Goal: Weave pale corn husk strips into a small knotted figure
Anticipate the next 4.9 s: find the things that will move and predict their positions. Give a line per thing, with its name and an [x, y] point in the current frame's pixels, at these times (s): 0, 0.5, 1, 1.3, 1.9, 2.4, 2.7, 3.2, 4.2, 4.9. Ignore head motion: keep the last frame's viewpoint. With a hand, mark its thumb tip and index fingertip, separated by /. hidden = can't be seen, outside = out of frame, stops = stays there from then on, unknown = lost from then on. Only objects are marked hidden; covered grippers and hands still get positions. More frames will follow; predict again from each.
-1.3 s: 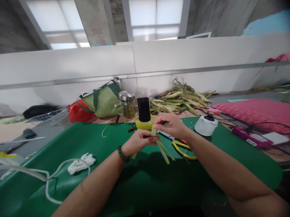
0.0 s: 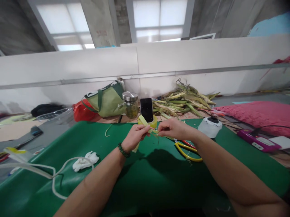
pale woven corn husk strips: [150, 128] [152, 129] [153, 131] [150, 133] [153, 132] [155, 138] [155, 140] [154, 137] [153, 129] [151, 130]
left hand: [153, 125]/[153, 132] [153, 126]/[149, 136] [154, 132]/[151, 137] [158, 136]/[148, 142] [155, 130]/[153, 132] [158, 138]/[156, 142] [157, 140]/[156, 142] [160, 141]/[159, 144] [155, 137]/[156, 139] [157, 130]/[153, 135]
right hand: [158, 134]/[160, 135] [163, 132]/[163, 134] [162, 125]/[161, 127] [152, 135]/[151, 130] [159, 131]/[159, 135] [158, 136]/[163, 139] [162, 135]/[166, 139] [151, 132]/[154, 135] [150, 131]/[156, 134] [153, 129]/[162, 133]

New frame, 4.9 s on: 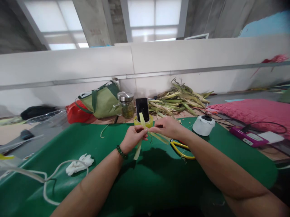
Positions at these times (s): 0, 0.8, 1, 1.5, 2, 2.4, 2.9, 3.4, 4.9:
pale woven corn husk strips: [146, 130] [147, 131] [146, 132] [148, 134] [142, 126] [138, 126] [139, 124] [149, 129] [144, 134]
left hand: [152, 130]/[148, 135] [151, 129]/[148, 135] [153, 130]/[152, 135] [154, 136]/[151, 142] [145, 121]/[145, 122] [142, 120]/[142, 123] [142, 119]/[143, 121] [155, 132]/[154, 135] unknown
right hand: [148, 129]/[157, 132] [153, 130]/[153, 132] [152, 130]/[152, 133] [156, 131]/[155, 134] [139, 133]/[149, 140] [141, 137]/[147, 143] [145, 129]/[150, 136] [147, 126]/[151, 131] [141, 138]/[146, 142]

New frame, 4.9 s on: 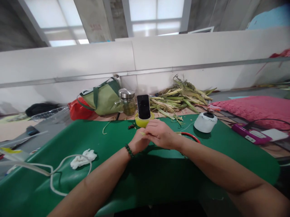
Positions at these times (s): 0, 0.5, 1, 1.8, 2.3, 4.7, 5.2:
pale woven corn husk strips: [145, 130] [152, 124] [149, 131] [149, 132] [152, 129] [145, 132] [150, 128]
right hand: [142, 134]/[148, 138] [149, 122]/[156, 123] [144, 130]/[150, 133] [145, 127]/[149, 131] [149, 120]/[149, 121] [144, 131]/[148, 135] [146, 127]/[154, 129]

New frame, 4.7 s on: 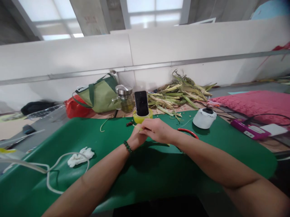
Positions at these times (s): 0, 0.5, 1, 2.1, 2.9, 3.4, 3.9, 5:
pale woven corn husk strips: [142, 129] [148, 125] [145, 128] [146, 124] [145, 125] [147, 124] [142, 120] [144, 122]
right hand: [141, 129]/[145, 132] [143, 124]/[151, 127] [142, 127]/[147, 129] [149, 130]/[150, 124] [150, 117]/[150, 121] [143, 123]/[145, 127] [146, 116]/[148, 118] [147, 123]/[149, 126]

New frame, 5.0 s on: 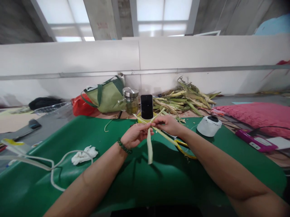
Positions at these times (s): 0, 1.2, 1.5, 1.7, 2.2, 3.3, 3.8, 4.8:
pale woven corn husk strips: [150, 125] [148, 135] [148, 136] [149, 132] [150, 124] [145, 121] stops
right hand: [153, 126]/[155, 129] [147, 133]/[146, 136] [146, 134]/[147, 139] [148, 128]/[148, 133] [155, 125]/[157, 128] [156, 122]/[155, 107] [155, 122]/[154, 117] [161, 115]/[161, 110]

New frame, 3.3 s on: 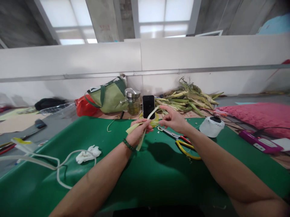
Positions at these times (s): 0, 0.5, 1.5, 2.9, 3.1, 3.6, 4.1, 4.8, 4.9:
pale woven corn husk strips: [147, 122] [149, 122] [149, 122] [151, 129] [150, 132] [152, 133] [150, 134] [156, 125] [157, 126]
left hand: [154, 119]/[150, 122] [153, 119]/[154, 119] [153, 121]/[152, 123] [160, 132]/[159, 130] [161, 134]/[160, 132] [164, 134]/[159, 135] [160, 132]/[156, 134] [161, 126]/[161, 128] [161, 127]/[160, 127]
right hand: [158, 123]/[158, 107] [157, 123]/[157, 117] [164, 116]/[163, 110] [154, 134]/[149, 128] [152, 135]/[147, 130] [153, 131]/[151, 130] [150, 131]/[150, 135] [157, 122]/[158, 124] [157, 122]/[159, 124]

